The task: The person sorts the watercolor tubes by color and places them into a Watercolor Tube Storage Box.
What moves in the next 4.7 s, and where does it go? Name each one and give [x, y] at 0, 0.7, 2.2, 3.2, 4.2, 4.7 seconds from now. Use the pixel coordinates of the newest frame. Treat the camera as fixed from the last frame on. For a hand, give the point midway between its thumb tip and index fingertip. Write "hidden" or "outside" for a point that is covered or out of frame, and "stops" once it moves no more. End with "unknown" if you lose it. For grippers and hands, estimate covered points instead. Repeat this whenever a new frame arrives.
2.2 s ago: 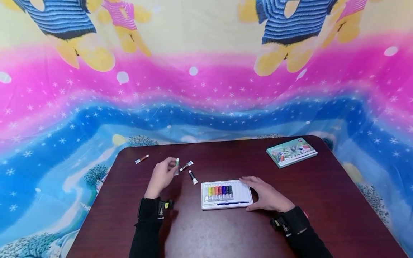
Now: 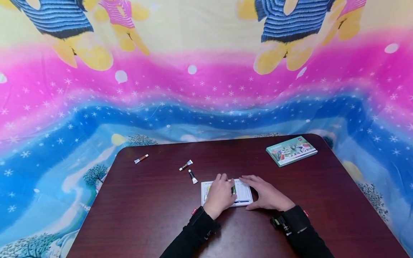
black paint tube: [192, 176] [192, 176] [204, 159] [199, 174] stops
dark brown paint tube: [186, 166] [186, 166] [186, 166] [186, 166] [188, 166] [185, 155]
left hand: [235, 188] [234, 185] [206, 160] [201, 173] [184, 168] [183, 157]

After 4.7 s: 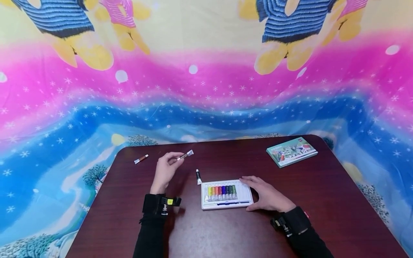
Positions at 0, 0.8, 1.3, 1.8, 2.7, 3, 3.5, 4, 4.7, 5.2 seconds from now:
dark brown paint tube: [185, 156] [168, 148] [177, 154] [189, 158] [191, 157] [187, 167] [188, 177] stops
reddish-brown paint tube: [141, 159] [141, 159] [141, 159] [141, 159] [141, 159] [141, 159] [141, 159] [141, 159] [153, 168] [176, 156]
left hand: [183, 157] [165, 143] [176, 144] [191, 149] [194, 154] [191, 165] [189, 172] [147, 158] [152, 168] [176, 152]

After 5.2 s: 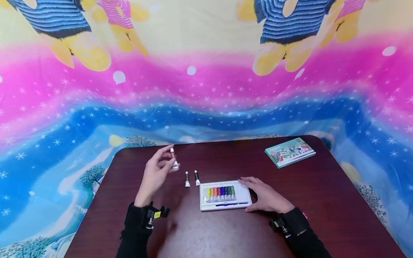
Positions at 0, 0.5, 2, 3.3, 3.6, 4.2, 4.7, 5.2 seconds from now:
reddish-brown paint tube: [174, 158] [194, 167] [234, 189] stops
left hand: [175, 154] [196, 165] [237, 188] [239, 188] [239, 188] [199, 170] [188, 174] [188, 179]

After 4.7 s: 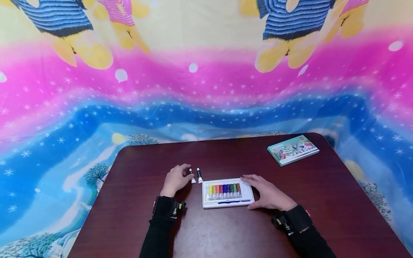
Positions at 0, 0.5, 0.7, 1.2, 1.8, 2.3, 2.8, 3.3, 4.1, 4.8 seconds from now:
dark brown paint tube: [192, 176] [190, 173] [190, 172] [203, 162] [204, 160] [207, 162] [211, 164] [238, 185] [241, 189] [240, 189]
left hand: [191, 172] [191, 177] [191, 173] [205, 159] [205, 158] [209, 163] [213, 165] [242, 185] stops

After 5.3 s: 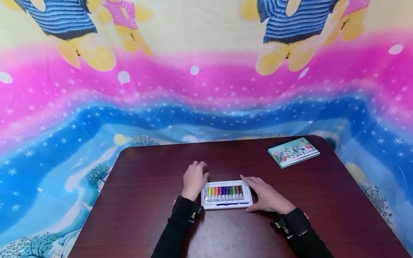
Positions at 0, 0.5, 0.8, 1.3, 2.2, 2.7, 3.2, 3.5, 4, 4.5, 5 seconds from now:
black paint tube: [199, 176] [198, 175] [196, 170] [206, 160] [211, 161] [246, 186] [245, 190] [247, 190] [247, 189] [244, 198] [244, 198]
left hand: [210, 171] [200, 175] [201, 163] [211, 159] [216, 160] [246, 185] [246, 188] [246, 188] [246, 187] [241, 185] [211, 194]

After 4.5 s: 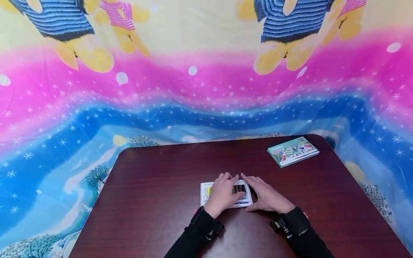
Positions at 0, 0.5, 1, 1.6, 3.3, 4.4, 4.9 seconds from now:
white tray of paint tubes: [226, 195] [226, 195] [226, 195] [226, 201] [228, 218] stops
mint green illustrated paint box: [293, 151] [293, 151] [293, 151] [293, 151] [288, 152] [235, 165] [227, 163]
left hand: [241, 185] [210, 194] [209, 195] [206, 188] [216, 199] [218, 185] [213, 169]
right hand: [243, 192] [243, 193] [243, 194] [249, 210] [291, 159] [241, 164] [234, 161]

